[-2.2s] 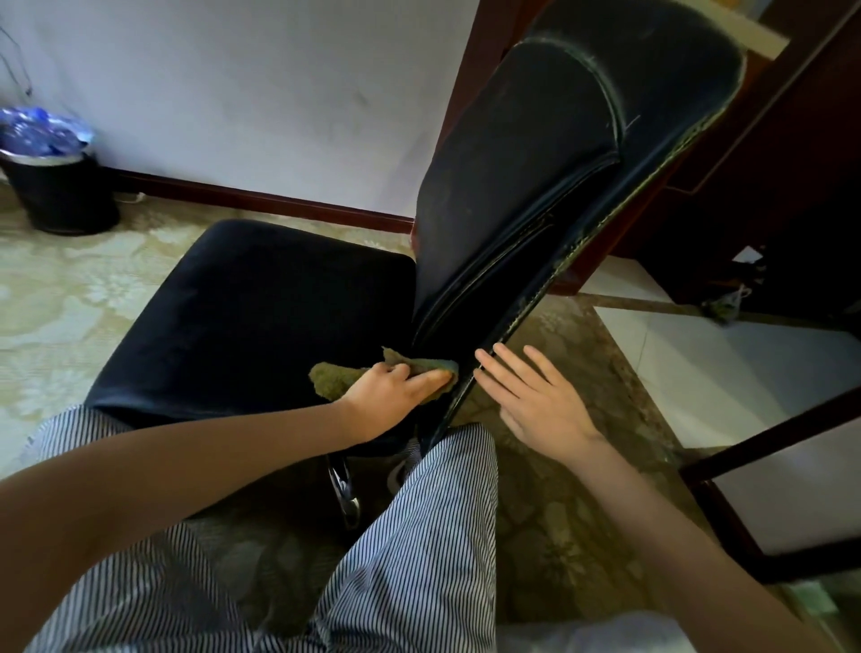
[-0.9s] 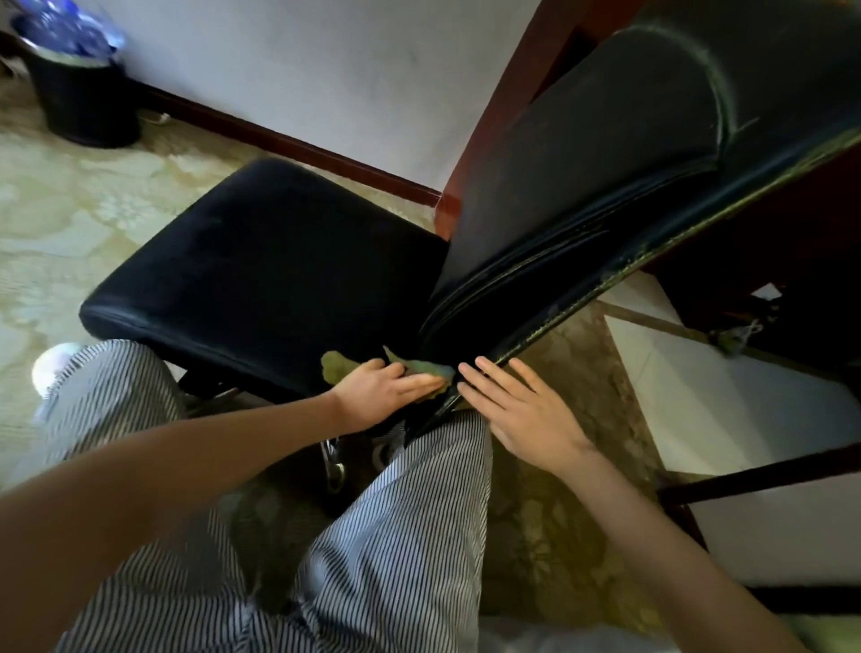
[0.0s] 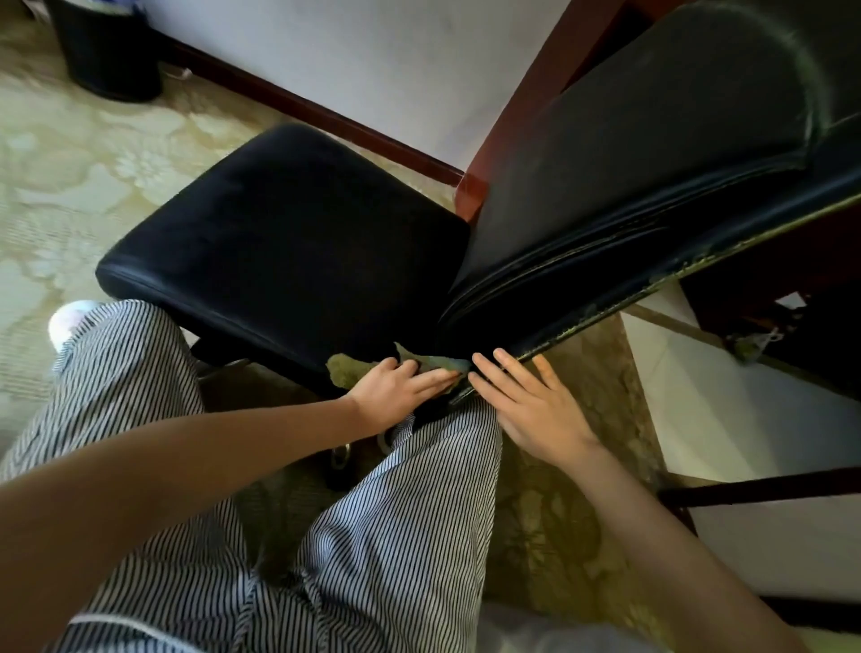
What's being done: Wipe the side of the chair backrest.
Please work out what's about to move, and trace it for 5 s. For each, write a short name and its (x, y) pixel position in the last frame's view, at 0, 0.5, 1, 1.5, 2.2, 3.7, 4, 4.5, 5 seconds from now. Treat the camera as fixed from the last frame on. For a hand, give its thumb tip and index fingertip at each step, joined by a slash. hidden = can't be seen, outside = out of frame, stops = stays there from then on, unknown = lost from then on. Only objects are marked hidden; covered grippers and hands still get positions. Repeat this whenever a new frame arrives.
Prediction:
green cleaning cloth: (397, 368) (381, 343) (391, 378) (416, 365) (414, 392) (693, 223) (606, 247) (597, 258) (623, 237)
black leather office chair: (491, 253) (492, 257) (491, 255) (490, 257) (489, 259) (521, 284) (520, 284) (530, 304) (527, 300)
left hand: (412, 395)/(460, 371) (376, 383)/(422, 339) (407, 412)/(438, 360) (418, 398)/(439, 352) (417, 393)/(447, 362) (802, 198)/(850, 184) (655, 278)/(690, 271) (642, 284)/(694, 279) (651, 258)/(713, 263)
right hand: (508, 405)/(479, 361) (505, 413)/(478, 366) (504, 406)/(472, 362) (499, 400)/(471, 364) (507, 409)/(478, 365) (730, 328)/(759, 266) (686, 337)/(701, 278) (680, 342)/(688, 280) (643, 340)/(645, 300)

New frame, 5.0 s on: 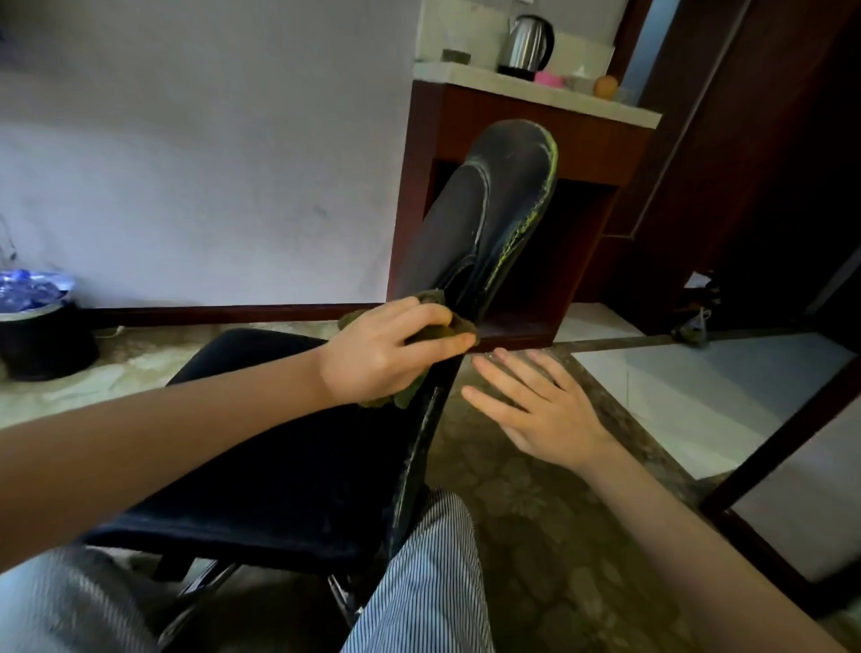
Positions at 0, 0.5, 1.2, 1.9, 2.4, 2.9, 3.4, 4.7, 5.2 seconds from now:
green cleaning cloth: (417, 337) (383, 348) (356, 409) (342, 405) (292, 450) (314, 451) (318, 440) (293, 625) (315, 650)
black leather office chair: (393, 401) (382, 400) (372, 379) (365, 383) (349, 401) (347, 401) (348, 391) (288, 432) (251, 445)
left hand: (444, 340)/(476, 328) (408, 353)/(444, 345) (378, 419)/(416, 407) (374, 415)/(406, 401) (342, 473)/(374, 459) (356, 464)/(380, 448) (364, 458)/(385, 443) (265, 570)/(269, 552) (261, 645)/(273, 642)
right hand: (495, 389)/(462, 366) (476, 391)/(438, 371) (485, 384)/(431, 359) (468, 397)/(418, 366) (448, 408)/(383, 385) (443, 412)/(378, 391) (434, 442)/(368, 427) (349, 426)/(309, 433) (299, 475)/(239, 496)

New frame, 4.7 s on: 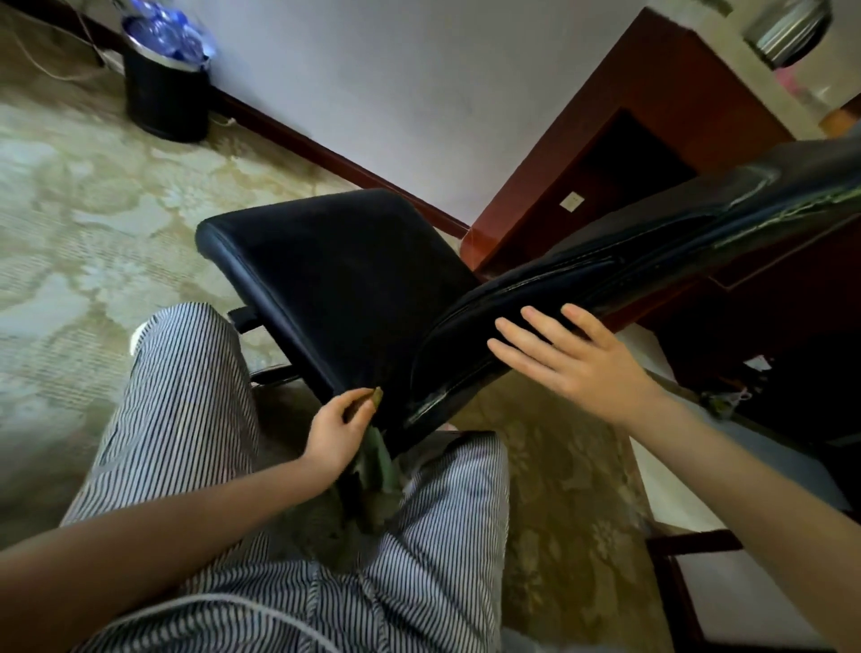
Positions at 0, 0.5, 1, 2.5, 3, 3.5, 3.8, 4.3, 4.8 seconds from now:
green cleaning cloth: (375, 455) (364, 480) (373, 476) (395, 472) (408, 462) (433, 457) (448, 450) (412, 472) (411, 485)
black leather office chair: (484, 310) (441, 303) (431, 295) (444, 303) (451, 305) (455, 304) (457, 304) (467, 308) (496, 315)
left hand: (369, 404)/(371, 391) (328, 454)/(330, 457) (341, 449)/(347, 445) (365, 416)/(361, 402) (382, 399)/(380, 382) (410, 394)/(426, 386) (435, 387)/(446, 362) (419, 395)/(424, 376) (432, 434)/(443, 417)
right hand: (543, 333)/(504, 320) (470, 349)/(413, 339) (460, 347)/(414, 336) (477, 358)/(434, 348) (483, 365)/(442, 349) (483, 362)/(438, 352) (481, 368)/(438, 351) (503, 373)/(465, 356) (509, 438)/(494, 398)

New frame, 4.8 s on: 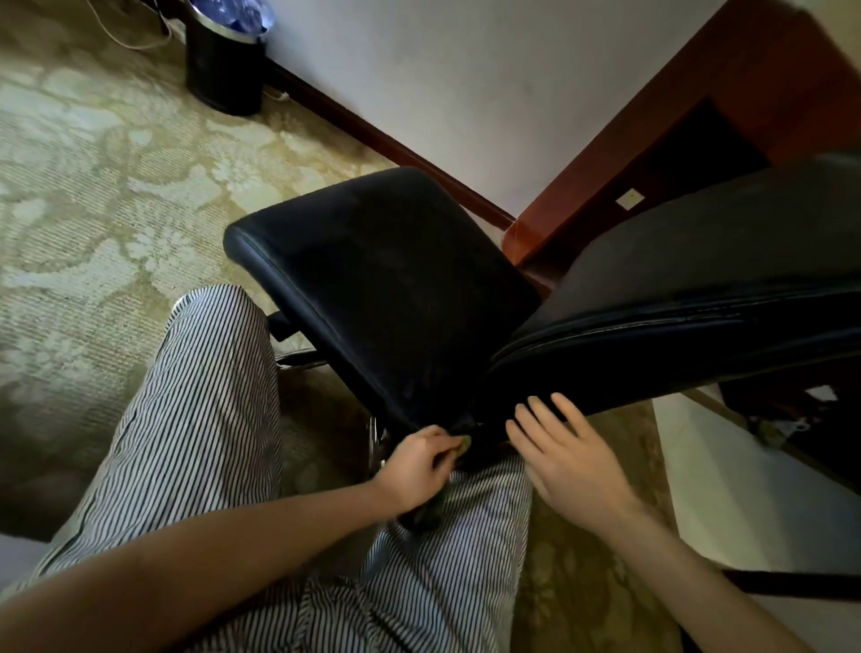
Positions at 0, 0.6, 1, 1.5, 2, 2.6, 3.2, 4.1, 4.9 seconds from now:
green cleaning cloth: (428, 501) (401, 376) (378, 373) (546, 311) (595, 299) (737, 260) (815, 237) (810, 253) (797, 274)
black leather office chair: (538, 330) (543, 329) (543, 331) (559, 318) (579, 324) (656, 321) (748, 292) (718, 312) (714, 301)
left hand: (456, 450)/(468, 432) (452, 379)/(459, 370) (424, 389)/(437, 381) (608, 316)/(618, 291) (670, 322)/(692, 289) (839, 219)/(847, 216) outside outside outside
right hand: (539, 466)/(527, 421) (502, 458)/(488, 415) (504, 462)/(491, 420) (531, 407)/(520, 387) (629, 371)/(629, 347) (771, 333)/(765, 306) (809, 321)/(767, 303) (810, 317)/(807, 284) outside

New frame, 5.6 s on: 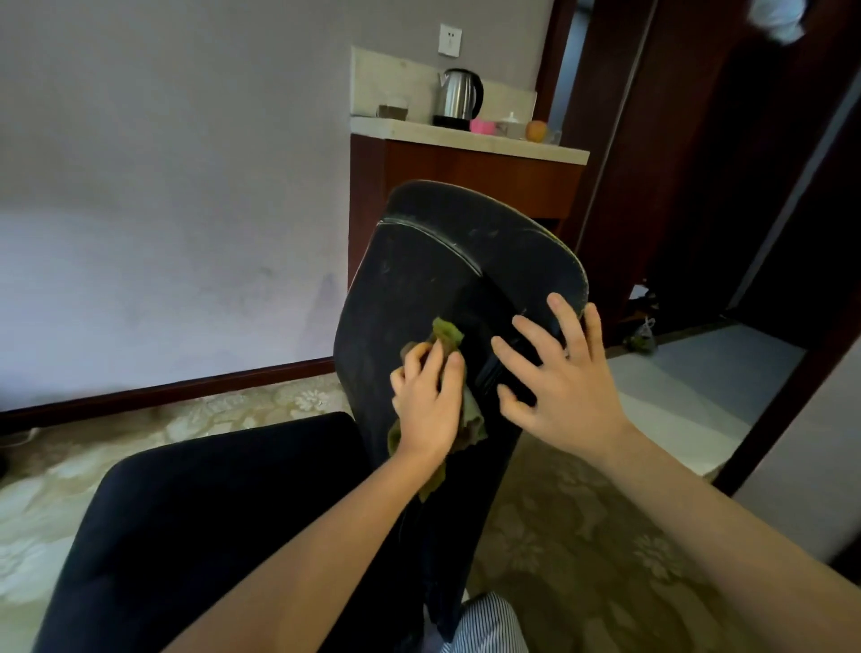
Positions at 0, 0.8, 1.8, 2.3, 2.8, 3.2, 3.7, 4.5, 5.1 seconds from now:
green cleaning cloth: (444, 411) (432, 416) (429, 396) (423, 394) (421, 409) (423, 426) (403, 446) (405, 456) (404, 473)
black leather office chair: (387, 451) (381, 413) (383, 415) (374, 421) (372, 430) (366, 433) (356, 440) (361, 455) (352, 457)
left hand: (451, 351)/(456, 334) (431, 370)/(429, 346) (435, 356)/(425, 329) (428, 341)/(429, 319) (428, 358)/(426, 336) (447, 372)/(446, 336) (410, 385)/(409, 355) (417, 390)/(404, 364) (420, 400)/(414, 368)
right hand: (505, 374)/(503, 336) (490, 359)/(482, 326) (502, 346)/(472, 319) (511, 349)/(473, 330) (487, 361)/(469, 354) (485, 364)/(468, 362) (504, 370)/(467, 369) (516, 401)/(470, 388) (452, 463)/(409, 396)

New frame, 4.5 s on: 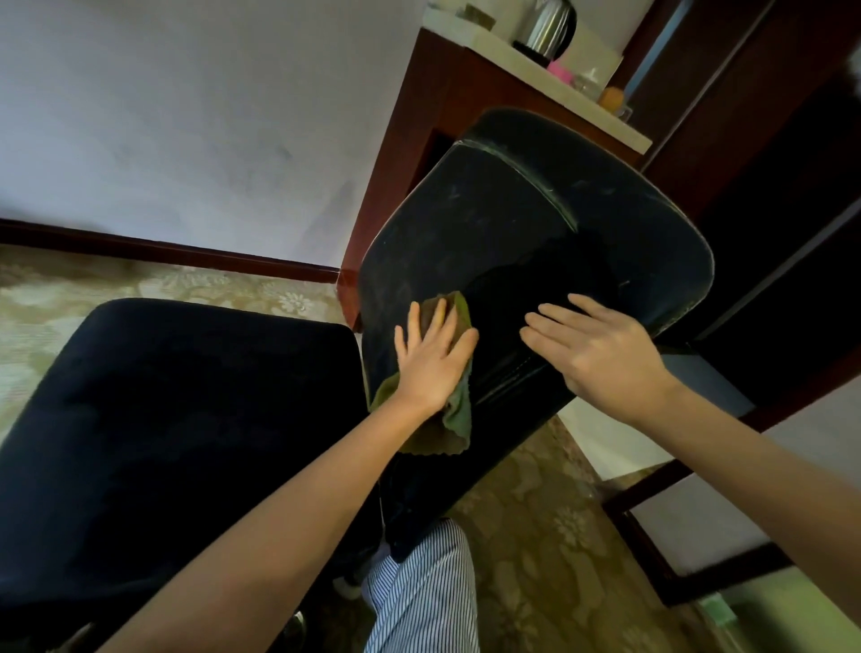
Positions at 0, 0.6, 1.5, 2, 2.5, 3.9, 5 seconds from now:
green cleaning cloth: (436, 384) (433, 399) (410, 407) (381, 447) (382, 457) (387, 464) (389, 478)
black leather office chair: (401, 370) (392, 370) (391, 356) (377, 359) (363, 354) (345, 372) (340, 378)
left hand: (468, 325)/(457, 295) (471, 335)/(470, 302) (436, 340)/(434, 309) (410, 399)/(403, 363) (385, 391)/(378, 373) (381, 399)/(378, 387) (375, 408)/(379, 409)
right hand: (572, 364)/(534, 338) (495, 403)/(466, 327) (503, 409)/(497, 353) (444, 436)/(407, 359) (407, 418)/(389, 379) (373, 430)/(368, 413) (370, 421)/(364, 417)

